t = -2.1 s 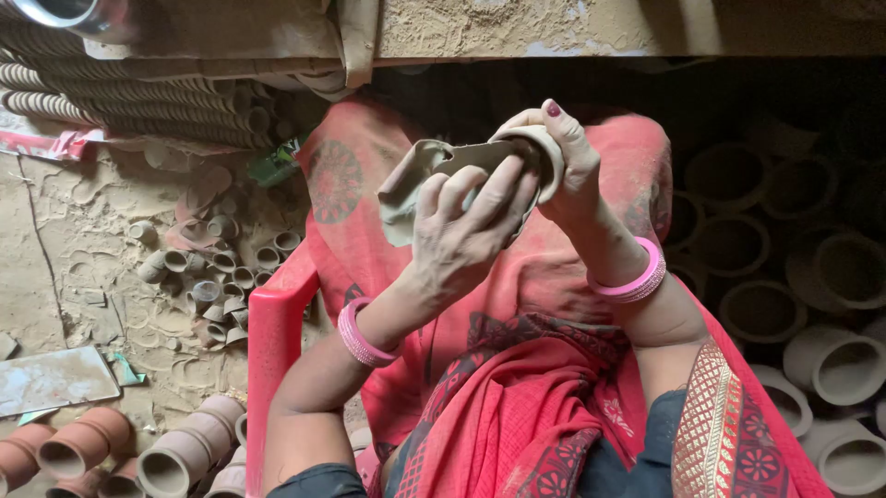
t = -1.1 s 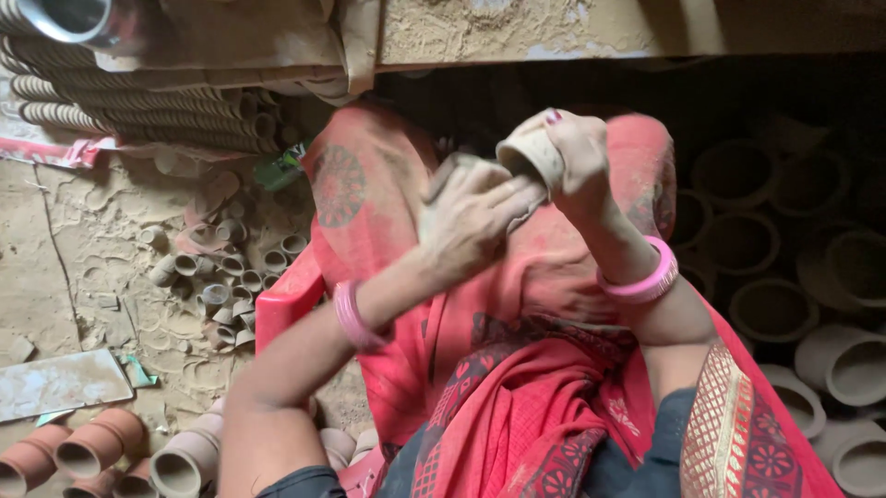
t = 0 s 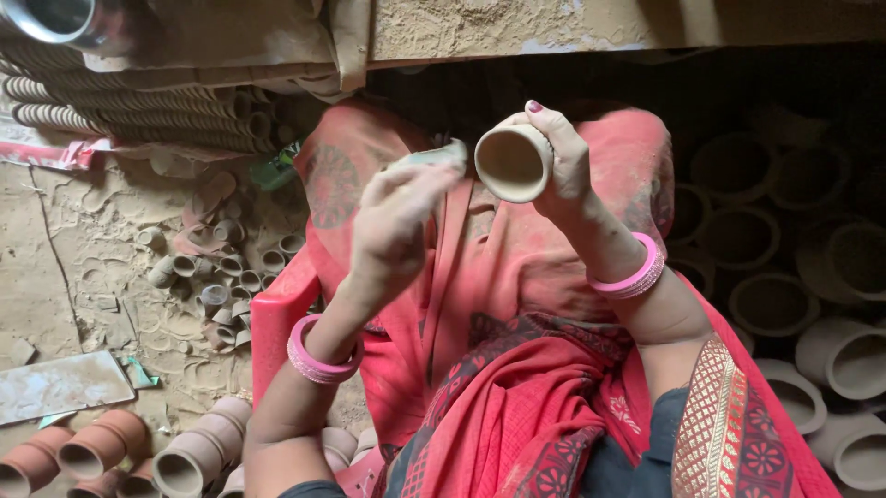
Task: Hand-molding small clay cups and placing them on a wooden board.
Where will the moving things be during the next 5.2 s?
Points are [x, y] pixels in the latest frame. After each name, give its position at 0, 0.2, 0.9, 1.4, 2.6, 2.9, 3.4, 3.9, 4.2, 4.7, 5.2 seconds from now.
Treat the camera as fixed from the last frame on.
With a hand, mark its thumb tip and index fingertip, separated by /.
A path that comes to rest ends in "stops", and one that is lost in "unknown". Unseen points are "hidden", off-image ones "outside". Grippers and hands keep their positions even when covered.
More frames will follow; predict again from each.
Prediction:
small clay cup: [515, 162] [513, 167] [502, 164] [501, 160] [531, 136] [501, 144] [486, 169] [503, 175] [484, 173] [476, 163] [482, 155]
worn piece of sandpaper: [436, 159] [390, 180] [416, 192] [440, 185] [400, 216] [400, 221] [422, 171] [487, 207] [476, 198] [461, 180] [473, 215]
left hand: [421, 209]/[446, 168] [485, 217]/[502, 175] [499, 209]/[511, 186] [495, 210]/[508, 186] [388, 216]/[395, 163] [388, 217]/[392, 172] [451, 201]/[461, 173] [506, 223]/[514, 200] [483, 214]/[497, 199] [471, 199]/[492, 178] [483, 196]/[495, 183]
right hand: [538, 105]/[501, 134] [528, 118]/[486, 147] [522, 121]/[491, 147] [516, 116]/[489, 142] [551, 95]/[489, 131] [526, 116]/[499, 123] [508, 127]/[463, 142] [522, 155]/[487, 148] [490, 142]/[468, 159] [488, 138]/[465, 147] [493, 136]/[472, 144]

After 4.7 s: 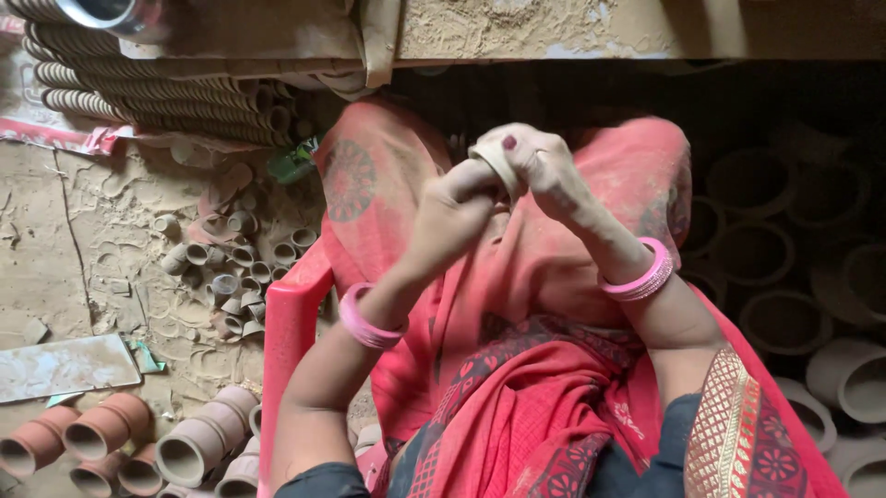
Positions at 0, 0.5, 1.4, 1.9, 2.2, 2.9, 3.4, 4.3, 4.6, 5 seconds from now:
small clay cup: [497, 165] [504, 157] [549, 106] [623, 55] [538, 112] [566, 148] [548, 161] [539, 156] [534, 162] [525, 168]
worn piece of sandpaper: [480, 180] [491, 216] [474, 104] [392, 95] [444, 117] [398, 136] [410, 154] [479, 175] [493, 182] [495, 182]
left hand: [489, 199]/[512, 180] [502, 197]/[515, 185] [470, 138]/[478, 111] [454, 132]/[483, 91] [391, 119]/[429, 99] [349, 137]/[371, 96] [365, 151]/[384, 119] [507, 210]/[531, 171] [497, 203]/[516, 170] [510, 200]/[525, 166]
right hand: [511, 140]/[486, 147] [517, 138]/[495, 145] [568, 103]/[551, 119] [505, 181]/[491, 133] [503, 170]/[483, 124] [593, 74]/[529, 148] [592, 97]/[518, 131] [570, 101]/[522, 124] [563, 106]/[514, 132] [551, 117]/[503, 144]

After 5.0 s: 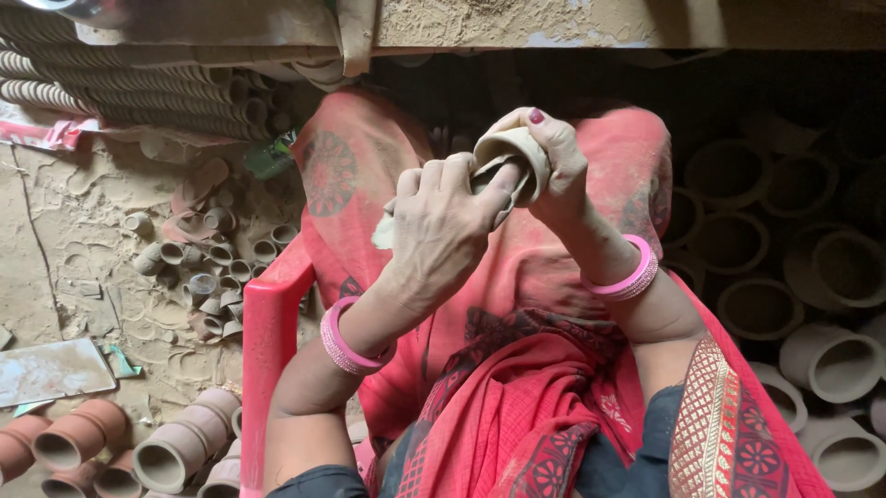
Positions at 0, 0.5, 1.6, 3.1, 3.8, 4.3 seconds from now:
small clay cup: [514, 165] [515, 168] [519, 170] [542, 164] [502, 180] [493, 178]
worn piece of sandpaper: [485, 180] [494, 169] [500, 190] [416, 195] [488, 224] [491, 209]
left hand: [500, 198]/[515, 164] [494, 200]/[493, 190] [508, 211]/[512, 201] [413, 200]/[434, 163] [503, 217]/[510, 207] [493, 206]/[492, 190]
right hand: [540, 113]/[491, 141] [485, 166]/[493, 146] [547, 128]/[503, 155] [567, 102]/[514, 141] [517, 147]/[483, 168] [513, 134]/[480, 160]

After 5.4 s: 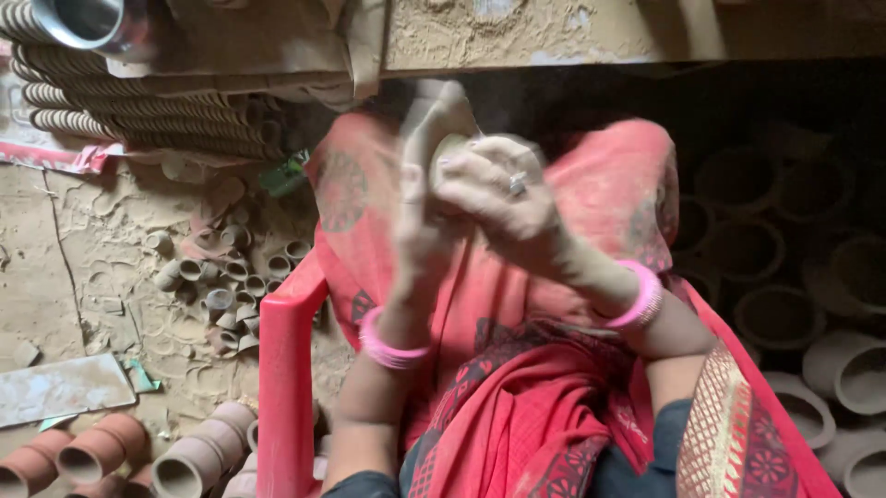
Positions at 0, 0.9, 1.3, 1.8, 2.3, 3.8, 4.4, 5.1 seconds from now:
small clay cup: [454, 166] [548, 157] [554, 158] [557, 154] [553, 183] [540, 172] [568, 164] [537, 147]
worn piece of sandpaper: [436, 125] [379, 172] [428, 182] [455, 199] [486, 202] [440, 229] [396, 203] [402, 200]
left hand: [378, 161]/[398, 120] [328, 179]/[347, 138] [376, 182]/[409, 148] [448, 206]/[422, 156] [509, 234]/[527, 210] [532, 207]/[534, 186] [394, 200]/[385, 159] [364, 195]/[370, 164]
right hand: [494, 171]/[473, 158] [601, 111]/[532, 121] [602, 131]/[545, 123] [616, 113]/[560, 114] [595, 148]/[536, 148] [568, 132]/[530, 149] [543, 147]/[573, 111] [568, 123]/[522, 125]

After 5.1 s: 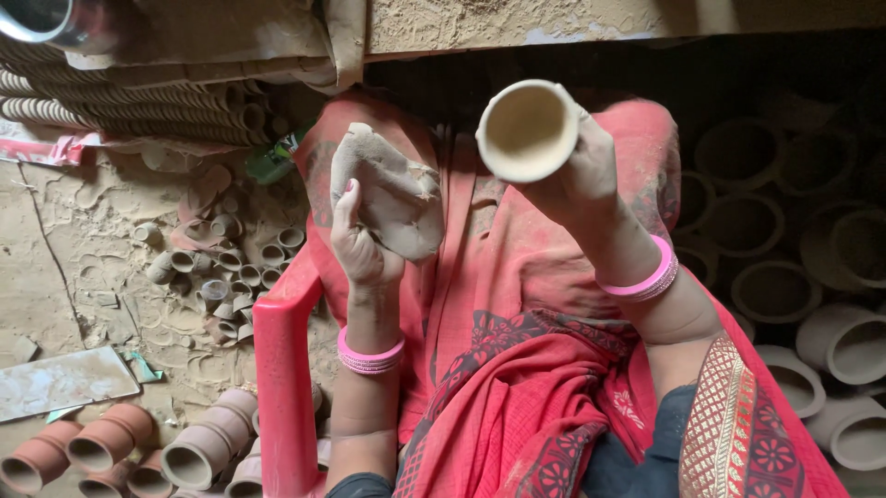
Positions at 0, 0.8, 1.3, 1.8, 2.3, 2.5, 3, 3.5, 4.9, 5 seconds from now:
small clay cup: [529, 131] [459, 152] [470, 134] [475, 137] [467, 127] [461, 143] [472, 144] [446, 146] [478, 154] [473, 135]
worn piece of sandpaper: [390, 190] [436, 206] [410, 178] [409, 177] [406, 174] [400, 162] [406, 164] [426, 185] [431, 144] [431, 146]
left hand: [350, 186]/[355, 152] [398, 177]/[415, 134] [382, 177]/[399, 137] [381, 176]/[394, 133] [374, 175]/[391, 134] [373, 161]/[386, 116] [379, 165]/[387, 114] [388, 160]/[405, 112] [479, 198]/[448, 143] [481, 192]/[451, 140]
right hand: [561, 105]/[513, 107] [491, 165]/[486, 97] [504, 129]/[486, 131] [517, 105]/[477, 111] [485, 159]/[478, 125] [489, 155]/[472, 129] [511, 116]/[481, 116] [477, 173]/[466, 150] stops

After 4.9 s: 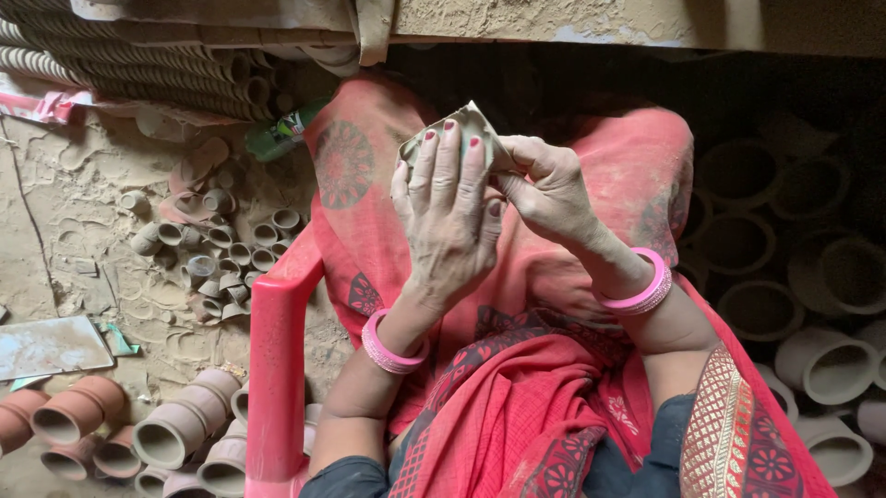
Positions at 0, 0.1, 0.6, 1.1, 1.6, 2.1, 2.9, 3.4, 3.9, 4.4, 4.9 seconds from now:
small clay cup: [496, 154] [494, 134] [501, 123] [500, 120] [501, 110] hidden hidden [496, 116] [478, 154] [474, 161] [469, 171]
worn piece of sandpaper: [454, 138] [454, 140] [461, 124] [453, 131] [448, 133] [445, 140] [444, 141] [441, 138] [392, 142] [429, 158] [447, 126]
left hand: [496, 197]/[473, 139] [499, 191]/[476, 136] [491, 172]/[475, 118] [496, 172]/[473, 123] [497, 169]/[469, 121] [506, 162]/[483, 115] [498, 160]/[473, 115] [497, 179]/[468, 125] [405, 173]/[392, 113] [521, 197]/[505, 128] [429, 158]/[452, 100]
right hand: [492, 176]/[481, 148] [492, 171]/[481, 145] [506, 163]/[491, 151] [502, 161]/[488, 146] [502, 154]/[500, 151] [511, 148]/[510, 152] [511, 150]/[518, 159] [504, 158]/[499, 151] [496, 192]/[487, 165] [496, 191]/[489, 182] [484, 212]/[464, 192]

